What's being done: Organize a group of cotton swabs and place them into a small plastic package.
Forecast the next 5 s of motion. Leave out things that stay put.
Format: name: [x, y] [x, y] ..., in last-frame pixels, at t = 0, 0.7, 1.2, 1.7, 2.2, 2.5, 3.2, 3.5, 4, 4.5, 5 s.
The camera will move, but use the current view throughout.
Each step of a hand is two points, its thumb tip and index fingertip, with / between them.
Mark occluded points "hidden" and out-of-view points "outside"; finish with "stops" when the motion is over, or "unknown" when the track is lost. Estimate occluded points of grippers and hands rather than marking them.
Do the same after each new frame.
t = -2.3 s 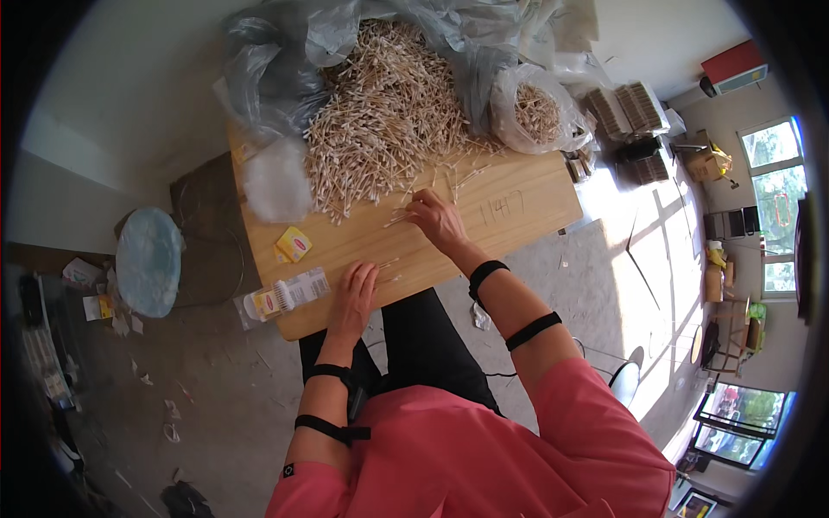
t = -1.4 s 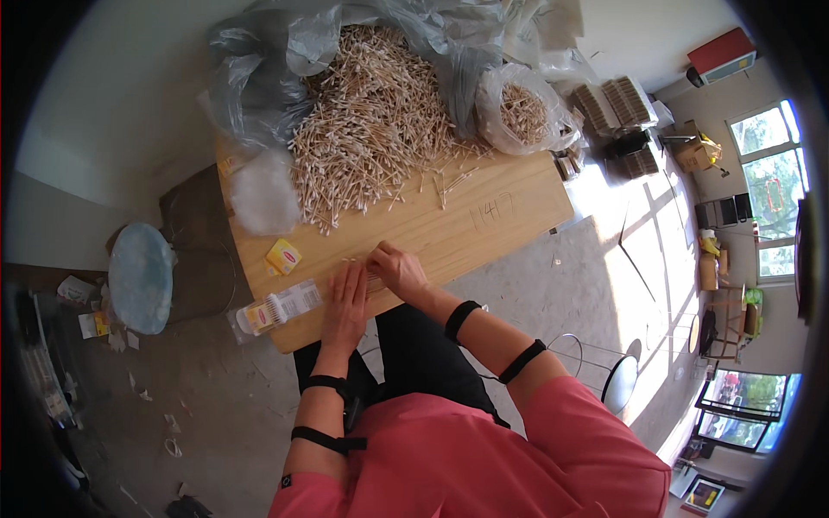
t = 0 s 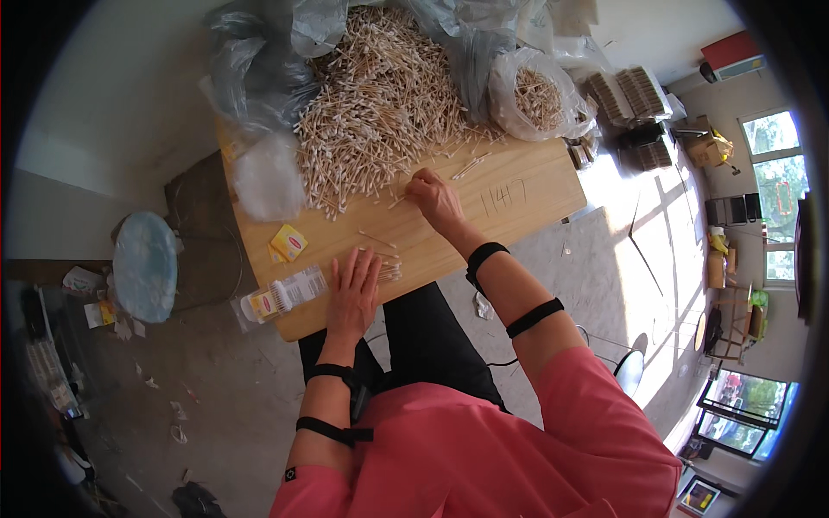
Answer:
right hand: [410, 194]/[409, 190] [395, 233]/[395, 225] [399, 216]/[399, 211] [397, 232]/[399, 229] [395, 226]/[400, 224] [388, 247]/[388, 242] [398, 257]/[399, 252] [396, 251]/[397, 248] [395, 248]/[398, 246] [395, 258]/[396, 253] [394, 250]/[395, 246]

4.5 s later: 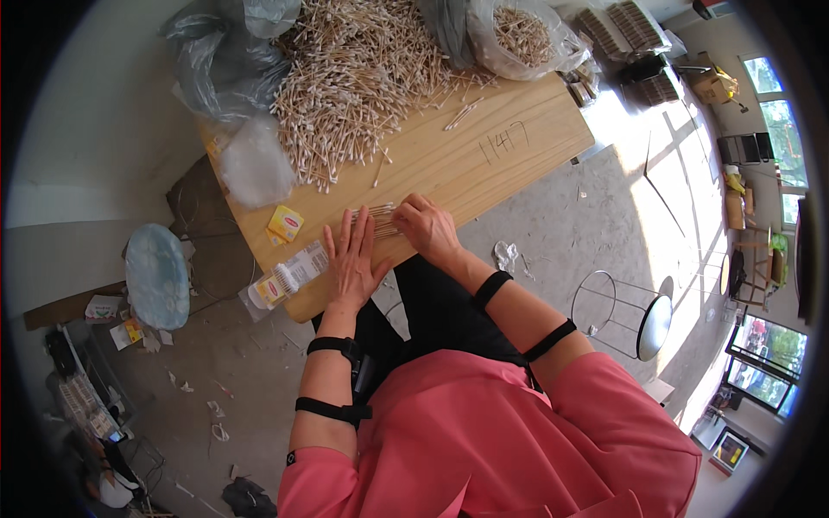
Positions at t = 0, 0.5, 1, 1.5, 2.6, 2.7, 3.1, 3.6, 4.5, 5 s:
small bunch of wooden cotton swabs: [381, 220] [381, 219] [378, 220] [374, 222] [359, 230] [360, 230] [356, 233] [332, 254] stops
right hand: [398, 223]/[399, 217] [396, 214]/[397, 210] [418, 215]/[417, 208] [396, 204]/[387, 191] [395, 238]/[389, 229] [394, 236]/[387, 227] [370, 206]/[356, 196] [350, 235]/[336, 215] unknown

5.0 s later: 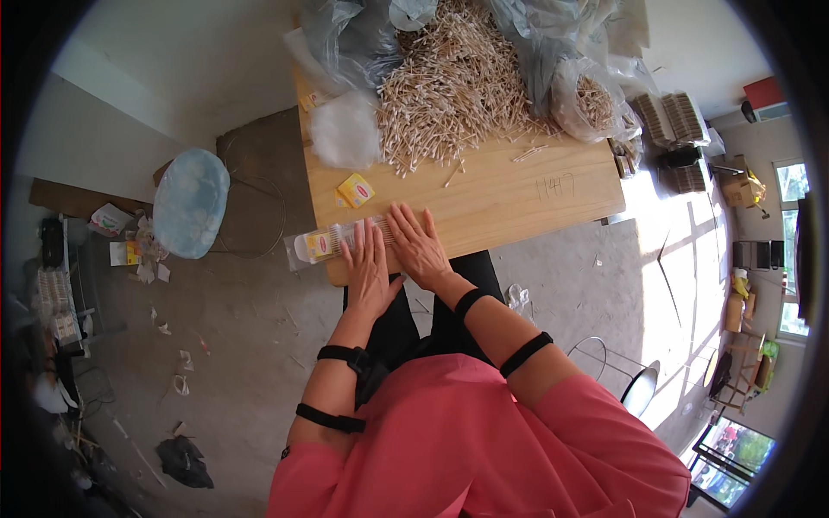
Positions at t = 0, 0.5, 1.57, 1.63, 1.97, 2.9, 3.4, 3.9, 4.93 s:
small bunch of wooden cotton swabs: [385, 231] [381, 231] [381, 231] [381, 230] [380, 230] [379, 230] [379, 229] [385, 231] [349, 240]
left hand: [399, 279]/[375, 225] [376, 275]/[383, 247] [377, 268]/[383, 242] [377, 268]/[383, 241] [377, 264]/[381, 237] [374, 261]/[381, 230] [374, 258]/[378, 227] [352, 269]/[320, 227] [351, 270]/[321, 230]

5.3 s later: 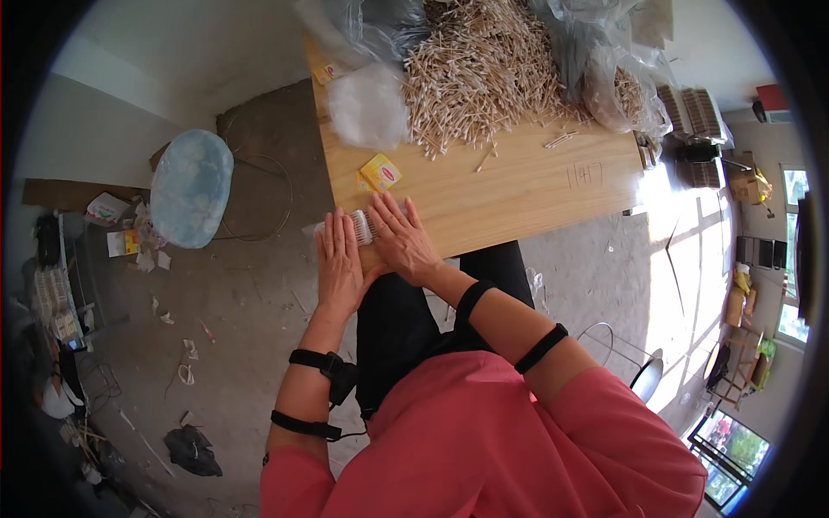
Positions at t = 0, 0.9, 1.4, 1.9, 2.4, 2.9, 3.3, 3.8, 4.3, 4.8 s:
left hand: [381, 263]/[350, 214] [322, 230]/[329, 240] [329, 237]/[333, 229] [347, 228]/[351, 228] [341, 232]/[344, 230] [336, 227]/[339, 226] [337, 224]/[338, 222] [335, 224]/[340, 223] [330, 226]/[336, 224] [322, 228]/[334, 223]
right hand: [380, 245]/[371, 209] [367, 222]/[353, 206] [364, 217]/[351, 203] [359, 218]/[345, 204] [361, 216]/[349, 201] [354, 232]/[362, 229] [353, 225]/[362, 224] [380, 237]/[378, 216] [365, 239]/[359, 213] [378, 254]/[373, 221]

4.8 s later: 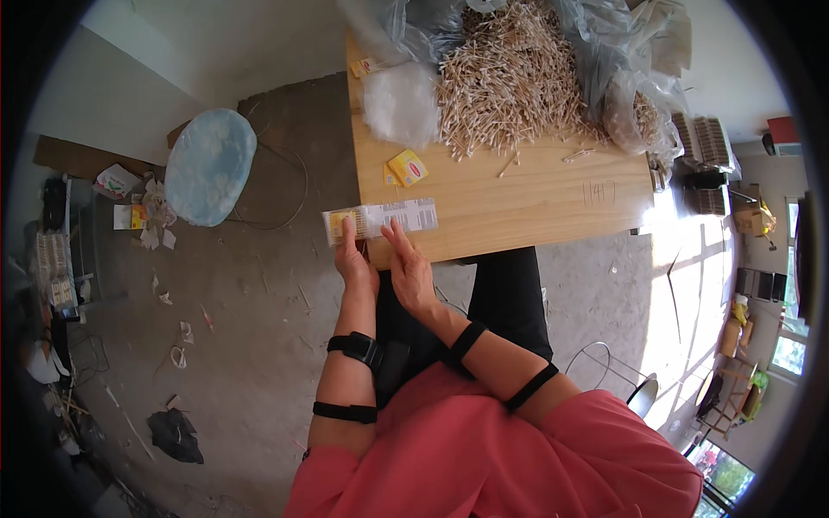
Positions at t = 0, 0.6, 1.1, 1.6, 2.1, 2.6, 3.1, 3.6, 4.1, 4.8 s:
left hand: [342, 218]/[352, 216] [342, 218]/[356, 219] [337, 215]/[351, 212] [339, 216]/[358, 212] [339, 216]/[360, 213] [339, 215]/[356, 212] [341, 214]/[358, 213] [348, 215]/[353, 212] [318, 224]/[321, 210] [324, 223]/[327, 217]
right hand: [395, 249]/[394, 216] [384, 245]/[386, 213] [383, 241]/[379, 207] [384, 249]/[382, 215] [377, 247]/[373, 219] [386, 243]/[383, 211] [380, 244]/[378, 213] [397, 241]/[393, 211] [376, 247]/[371, 211] [385, 253]/[383, 214]

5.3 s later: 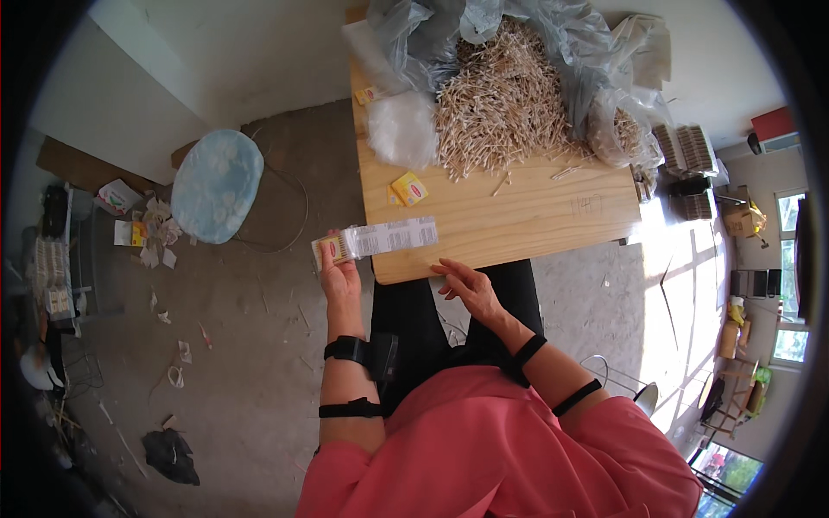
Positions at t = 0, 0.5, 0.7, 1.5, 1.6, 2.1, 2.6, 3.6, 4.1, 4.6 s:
small clear plastic package with yellow label: [333, 249] [364, 241] [416, 238] [465, 250] [471, 254] [484, 259] [493, 273] [501, 287] [507, 293] [516, 300]
left hand: [316, 241]/[323, 233] [341, 244]/[355, 221] [392, 242]/[414, 226] [463, 250]/[464, 243] [462, 249]/[464, 244] [469, 256]/[469, 251] [480, 262]/[479, 256] [486, 273]/[485, 269] [495, 276]/[494, 272] [509, 285]/[504, 279]
right hand: [448, 276]/[440, 259] [390, 262]/[399, 239] [444, 250]/[447, 241] [475, 255]/[480, 247] [479, 254]/[484, 247] [496, 249]/[499, 247] [508, 260]/[504, 257] [515, 268]/[513, 266] [521, 276]/[521, 271] [527, 282]/[526, 277]

